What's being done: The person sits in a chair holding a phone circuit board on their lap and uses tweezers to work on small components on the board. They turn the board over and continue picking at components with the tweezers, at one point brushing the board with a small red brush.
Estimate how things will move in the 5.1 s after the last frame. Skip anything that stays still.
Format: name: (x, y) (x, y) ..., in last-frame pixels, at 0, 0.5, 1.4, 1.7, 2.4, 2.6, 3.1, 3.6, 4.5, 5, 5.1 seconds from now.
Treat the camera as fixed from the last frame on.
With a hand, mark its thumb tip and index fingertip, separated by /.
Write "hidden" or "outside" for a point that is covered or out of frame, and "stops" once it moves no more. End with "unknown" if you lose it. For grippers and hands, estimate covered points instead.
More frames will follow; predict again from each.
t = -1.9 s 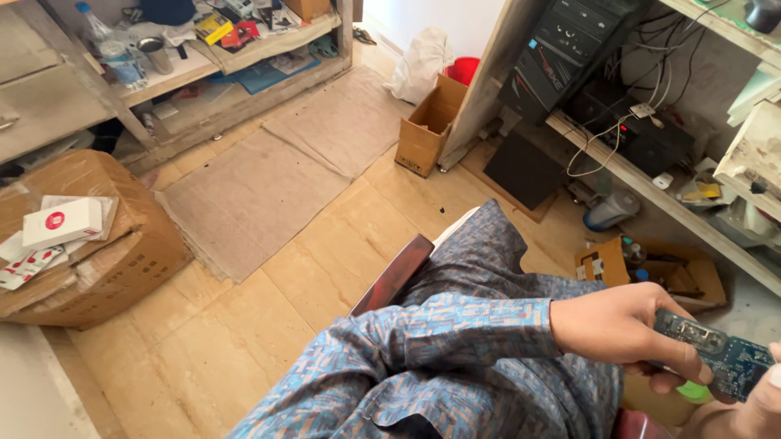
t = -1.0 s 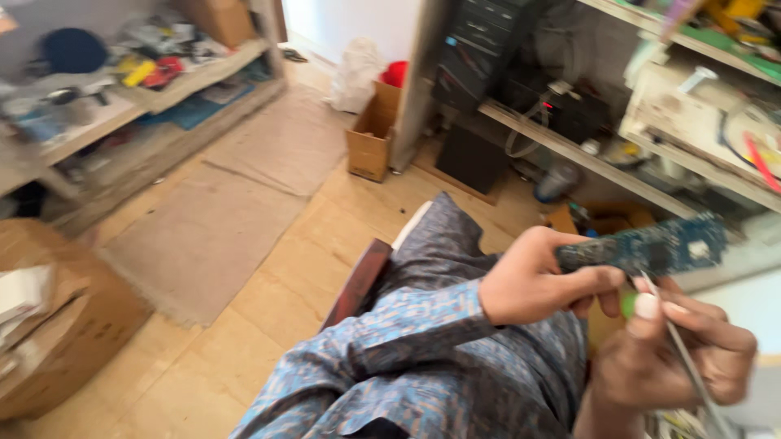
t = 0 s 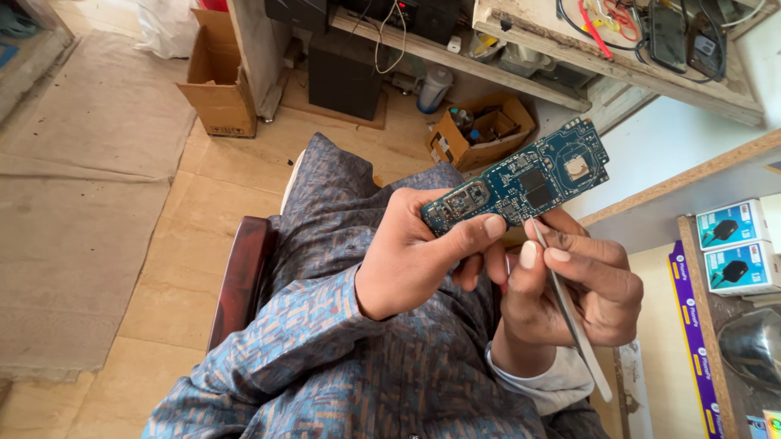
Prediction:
left hand: (495, 220)/(502, 241) (498, 221)/(509, 245) (500, 220)/(503, 252) (502, 219)/(497, 256) (502, 221)/(503, 251) (499, 221)/(502, 249) (499, 219)/(501, 251) (499, 221)/(505, 245) stops
right hand: (540, 242)/(566, 250) (547, 245)/(570, 252) (541, 238)/(562, 247) (539, 236)/(560, 246) (538, 237)/(556, 246) (533, 232)/(554, 245) (532, 228)/(553, 243) (528, 232)/(551, 244) stops

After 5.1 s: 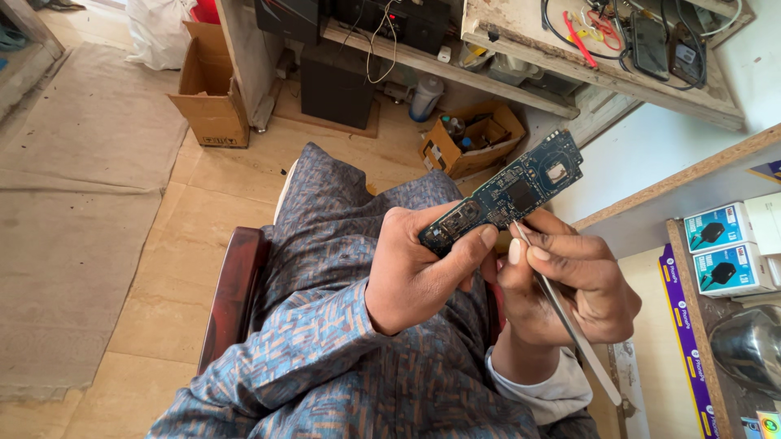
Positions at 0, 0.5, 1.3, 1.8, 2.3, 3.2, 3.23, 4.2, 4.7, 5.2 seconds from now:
blue phone circuit board: (503, 194) (501, 194) (500, 194) (501, 193) (501, 195) (500, 194) (500, 193) (499, 175) (490, 167) (481, 162)
metal tweezers: (565, 312) (564, 311) (564, 311) (566, 312) (565, 313) (561, 311) (563, 311) (612, 270) (613, 236) (593, 229)
left hand: (489, 230)/(496, 249) (489, 230)/(496, 247) (489, 228)/(495, 244) (489, 227)/(493, 247) (487, 230)/(492, 249) (487, 229)/(491, 251) (488, 228)/(491, 251) (475, 212)/(507, 216) (471, 202)/(497, 205) (470, 198)/(485, 213)
right hand: (515, 234)/(537, 246) (517, 234)/(537, 247) (516, 234)/(535, 246) (519, 235)/(537, 245) (514, 235)/(535, 244) (515, 232)/(534, 243) (517, 233)/(537, 243) (570, 256)/(573, 248) (544, 239)/(535, 228) (531, 222)/(525, 211)

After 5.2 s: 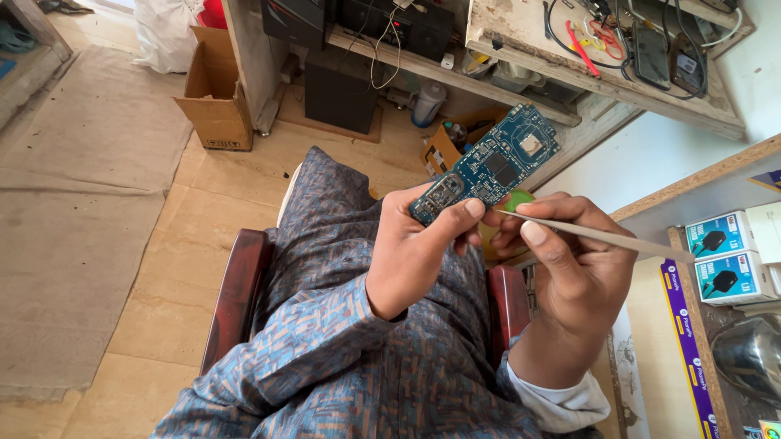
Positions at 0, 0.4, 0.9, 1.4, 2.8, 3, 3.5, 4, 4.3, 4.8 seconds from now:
blue phone circuit board: (486, 167) (483, 170) (471, 165) (467, 163) (501, 181) (501, 182) (498, 182) stops
metal tweezers: (596, 234) (606, 226) (597, 226) (596, 230) (564, 301) (560, 296) (570, 292) stops
left hand: (474, 202)/(489, 217) (476, 206)/(489, 203) (465, 200)/(481, 192) (459, 198)/(480, 186) (483, 216)/(495, 237) (487, 217)/(491, 245) stops
right hand: (534, 227)/(528, 216) (537, 220)/(531, 211) (533, 218)/(527, 205) (533, 220)/(528, 227) (525, 241)/(536, 232) (522, 225)/(533, 223) (525, 224)/(537, 222) (519, 223)/(530, 225) stops

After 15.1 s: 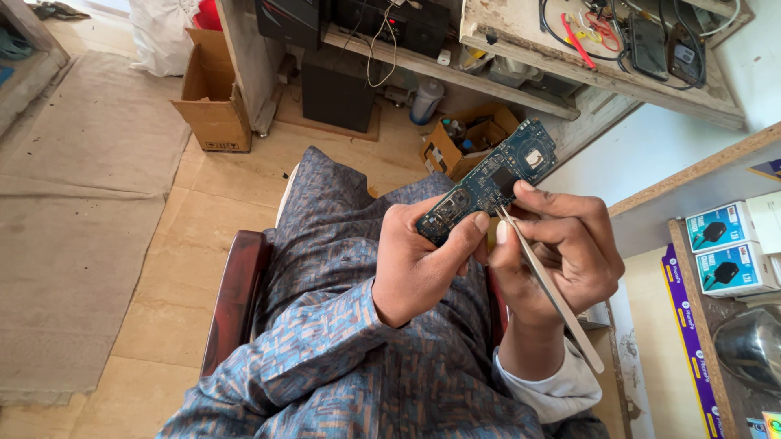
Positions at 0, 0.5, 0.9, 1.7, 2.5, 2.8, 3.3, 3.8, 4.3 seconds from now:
blue phone circuit board: (488, 182) (515, 178) (503, 178) (517, 164) (511, 169) stops
metal tweezers: (550, 289) (572, 263) (570, 251) (568, 226) (562, 243) (563, 251) stops
left hand: (481, 216)/(481, 244) (500, 217)/(500, 227) (512, 215)/(513, 217) (507, 203)/(507, 217) (506, 206)/(500, 234) (504, 210)/(498, 240) (503, 211)/(496, 243) (504, 209)/(497, 243) (506, 212)/(502, 237)
right hand: (505, 216)/(520, 224) (535, 225)/(548, 215) (538, 200)/(543, 189) (535, 212)/(544, 208) (530, 204)/(542, 210) (525, 212)/(540, 215) (529, 218)/(539, 210) (530, 216)/(544, 216) (530, 217)/(542, 216)

